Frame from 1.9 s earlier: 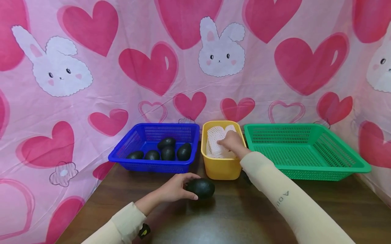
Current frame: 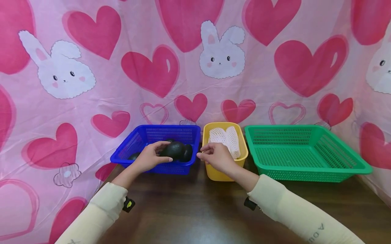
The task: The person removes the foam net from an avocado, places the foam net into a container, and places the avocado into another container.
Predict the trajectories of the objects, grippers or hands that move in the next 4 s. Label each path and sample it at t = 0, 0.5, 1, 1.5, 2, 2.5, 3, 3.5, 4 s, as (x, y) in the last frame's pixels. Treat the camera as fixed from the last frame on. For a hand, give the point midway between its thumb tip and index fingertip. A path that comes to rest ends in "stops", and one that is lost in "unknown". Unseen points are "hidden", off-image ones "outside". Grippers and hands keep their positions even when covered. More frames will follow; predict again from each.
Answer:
dark green avocado: (172, 150) (169, 148) (170, 152) (171, 155) (171, 157) stops
left hand: (171, 152) (167, 150) (168, 152) (170, 155) (170, 158) (173, 160) (173, 161) (173, 161) (170, 160)
right hand: (198, 155) (188, 171) (188, 169) (190, 163) stops

